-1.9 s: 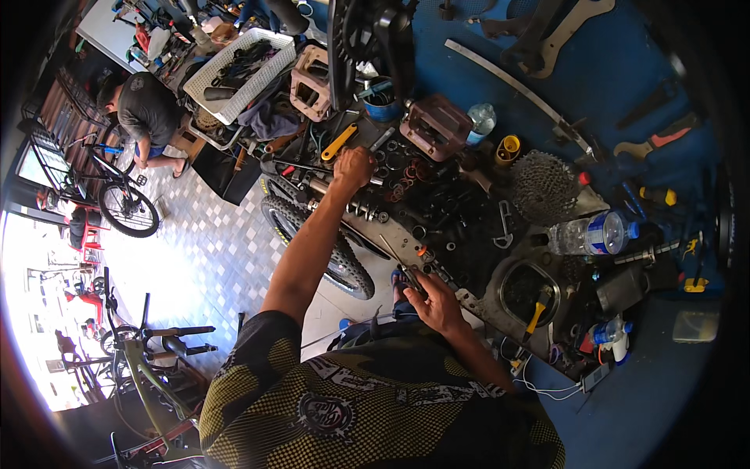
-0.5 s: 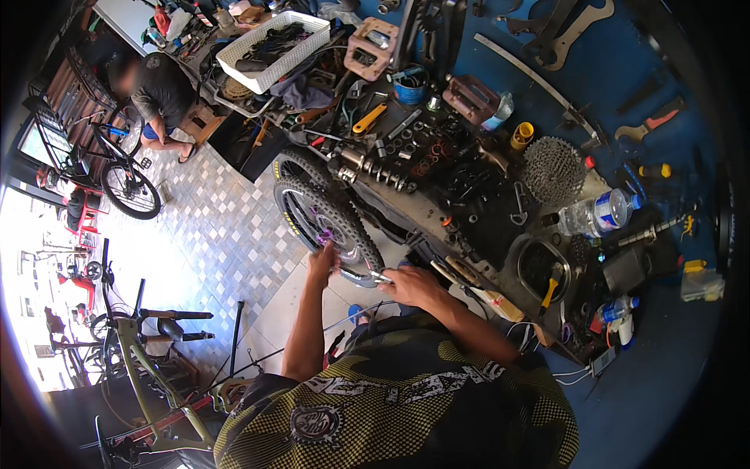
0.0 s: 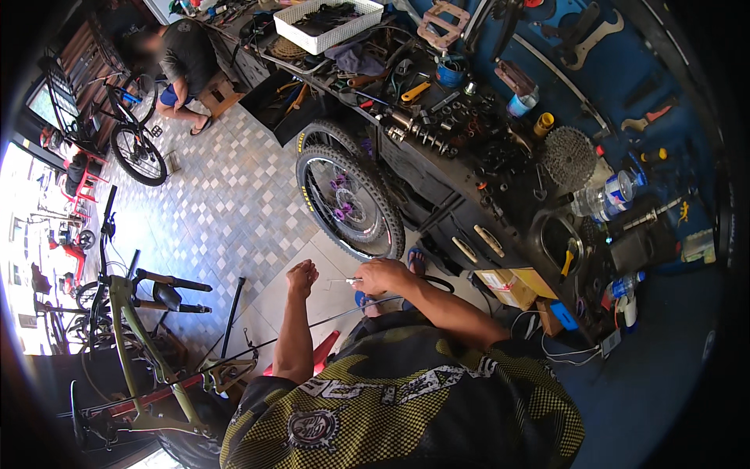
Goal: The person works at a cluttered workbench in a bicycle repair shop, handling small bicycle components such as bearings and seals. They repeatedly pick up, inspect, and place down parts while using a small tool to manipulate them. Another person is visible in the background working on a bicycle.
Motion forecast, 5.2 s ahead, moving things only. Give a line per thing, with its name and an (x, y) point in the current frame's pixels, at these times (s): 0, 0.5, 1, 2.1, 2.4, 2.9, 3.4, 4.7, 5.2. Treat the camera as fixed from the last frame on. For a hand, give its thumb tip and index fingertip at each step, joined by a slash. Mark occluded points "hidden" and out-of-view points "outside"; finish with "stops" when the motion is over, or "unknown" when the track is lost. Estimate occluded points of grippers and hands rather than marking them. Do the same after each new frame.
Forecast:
metal air blow gun with hose: (353, 280) (376, 265) (405, 248) (351, 263) (323, 277) (428, 190) (371, 148) (363, 125) (363, 125)
dark grey rag: (355, 59) (355, 59) (355, 59) (355, 59) (355, 59) (355, 59) (355, 59) (340, 77) (339, 164)
steel bearing ring: hidden hidden hidden (333, 251) (332, 226) (333, 176) (334, 121) hidden hidden
left hand: (307, 261)/(310, 261) (330, 236)/(333, 235) (349, 224)/(353, 225) (329, 279)/(337, 257) (319, 286)/(322, 262) (325, 238)/(323, 218) (341, 121)/(336, 110) (311, 73)/(310, 83) (303, 149)/(347, 148)
right hand: (355, 286)/(365, 282) (378, 273)/(385, 271) (405, 258)/(413, 257) (358, 267)/(367, 263) (332, 279)/(344, 272) (419, 211)/(423, 206) (355, 168)/(360, 178) (407, 143)/(371, 150) (319, 161)/(320, 155)

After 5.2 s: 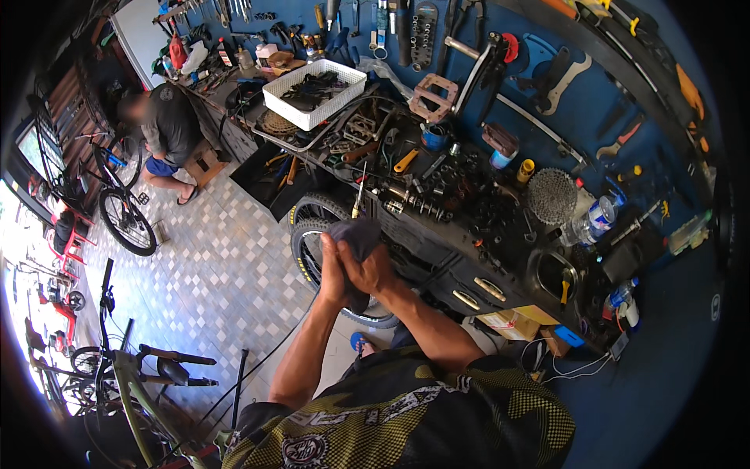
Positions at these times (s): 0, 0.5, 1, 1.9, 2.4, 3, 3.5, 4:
dark grey rag: (355, 246) (340, 255) (352, 246) (340, 325) (380, 257) (328, 266) (326, 260) (296, 240)
left hand: (321, 235)/(358, 228) (309, 239)/(357, 247) (300, 242)/(365, 233) (355, 364)/(352, 345) (299, 275)/(302, 263) (349, 268)/(345, 262) (321, 245)/(334, 238) (285, 240)/(304, 231)
right hand: (339, 247)/(337, 240) (344, 266)/(345, 244) (332, 263)/(338, 244) (346, 337)/(345, 320) (367, 300)/(367, 279) (328, 247)/(336, 278) (393, 224)/(331, 212) (380, 226)/(313, 234)

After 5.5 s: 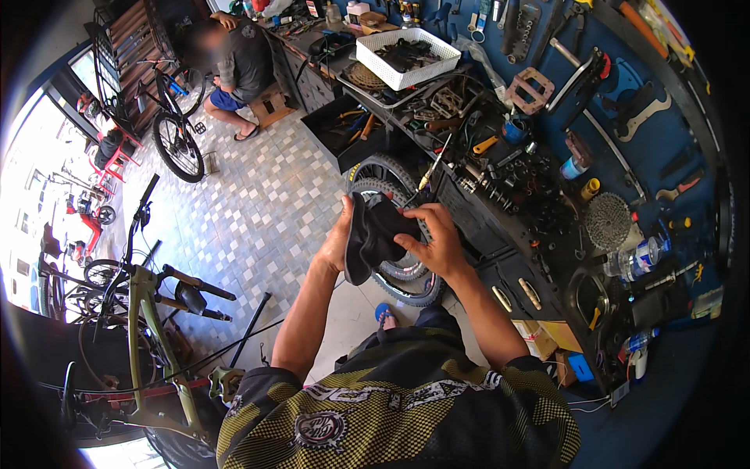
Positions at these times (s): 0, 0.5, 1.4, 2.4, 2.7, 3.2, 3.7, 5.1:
dark grey rag: (375, 237) (393, 251) (414, 249) (443, 249) (496, 230) (498, 238) (506, 223) (433, 190)
left hand: (342, 193)/(392, 197) (365, 223)/(358, 210) (397, 271)/(402, 265) (443, 274)/(444, 270) (414, 211)/(437, 215) (489, 220)/(488, 208) (483, 227)/(482, 233) (408, 184)/(431, 180)
right hand: (397, 236)/(406, 218) (442, 213)/(443, 226) (396, 205)/(399, 231) (446, 203)/(441, 228) (492, 206)/(474, 199) (515, 204)/(507, 204) (540, 196)/(509, 177) (432, 205)/(428, 182)

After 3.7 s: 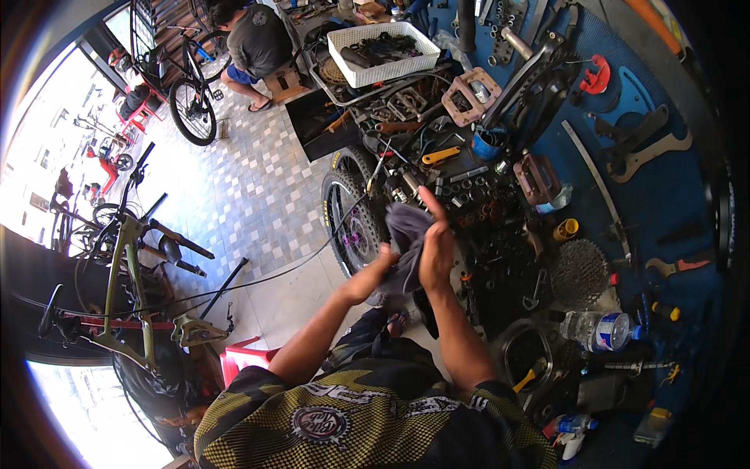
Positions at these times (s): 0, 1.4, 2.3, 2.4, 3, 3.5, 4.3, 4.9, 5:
dark grey rag: (404, 249) (348, 199) (402, 100) stops
left hand: (383, 246)/(403, 250) (325, 186)/(357, 185) (410, 125)/(400, 106) (408, 132)/(400, 113) (392, 214)/(390, 204) (431, 202)/(436, 195) (466, 204)/(472, 204) (465, 182)/(464, 184) (453, 173)/(453, 180)
right hand: (431, 230)/(416, 199) (338, 211)/(345, 187) (441, 252)/(443, 243) (443, 253)/(444, 245) (484, 168)/(492, 152) (511, 159)/(516, 145) (503, 153)/(503, 145) (485, 147)/(486, 133) (486, 148)/(488, 133)

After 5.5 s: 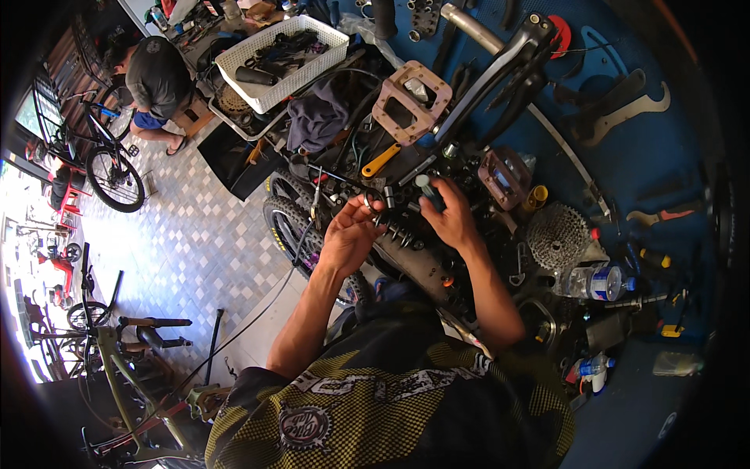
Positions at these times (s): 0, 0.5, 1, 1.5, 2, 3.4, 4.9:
steel bearing ring: (373, 202) (356, 227) (370, 227) (379, 242) (378, 244) (390, 271) (388, 255)
teal grease syringe: (430, 193) (468, 262) (465, 222) (465, 281) (460, 285) (452, 281) (465, 295)
left hand: (367, 219)/(368, 201) (336, 237)/(344, 228) (349, 242)/(358, 233) (357, 257)/(367, 247) (355, 262)/(365, 249) (370, 284)/(379, 273) (362, 261)/(371, 257)
right hand: (425, 199)/(424, 179) (562, 258)/(488, 272) (550, 221)/(494, 192) (572, 276)/(483, 299) (548, 292)/(465, 305) (551, 287)/(461, 307) (549, 299)/(464, 319)

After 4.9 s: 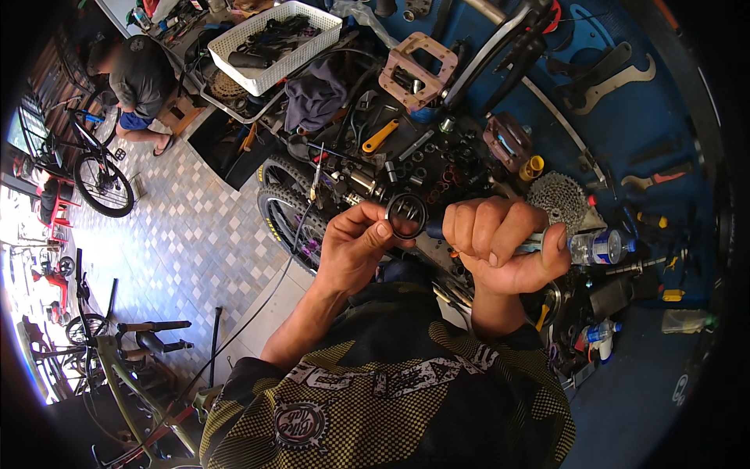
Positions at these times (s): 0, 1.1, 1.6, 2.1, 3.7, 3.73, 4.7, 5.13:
steel bearing ring: (407, 216) (347, 223) (360, 219) (376, 211) (382, 222) (382, 222) (386, 202) (384, 211)
teal grease syringe: (498, 237) (462, 176) (475, 175) (431, 201) (414, 204) (415, 203) (424, 199) (420, 208)
thin red bearing seal: hidden hidden (461, 170) (389, 204) (383, 220) (383, 219) (386, 200) (384, 210)
left hand: (381, 224)/(389, 219) (330, 231)/(336, 227) (345, 224)/(349, 220) (357, 215)/(365, 211) (378, 208)/(378, 215) (378, 207)/(377, 215) (365, 203)/(385, 214) (365, 198)/(382, 210)
right hand: (578, 230)/(498, 263) (457, 185)/(465, 174) (466, 176)/(474, 174) (406, 209)/(407, 214) (393, 218)/(394, 217) (393, 217)/(393, 215) (399, 205)/(400, 216) (396, 215)/(404, 219)

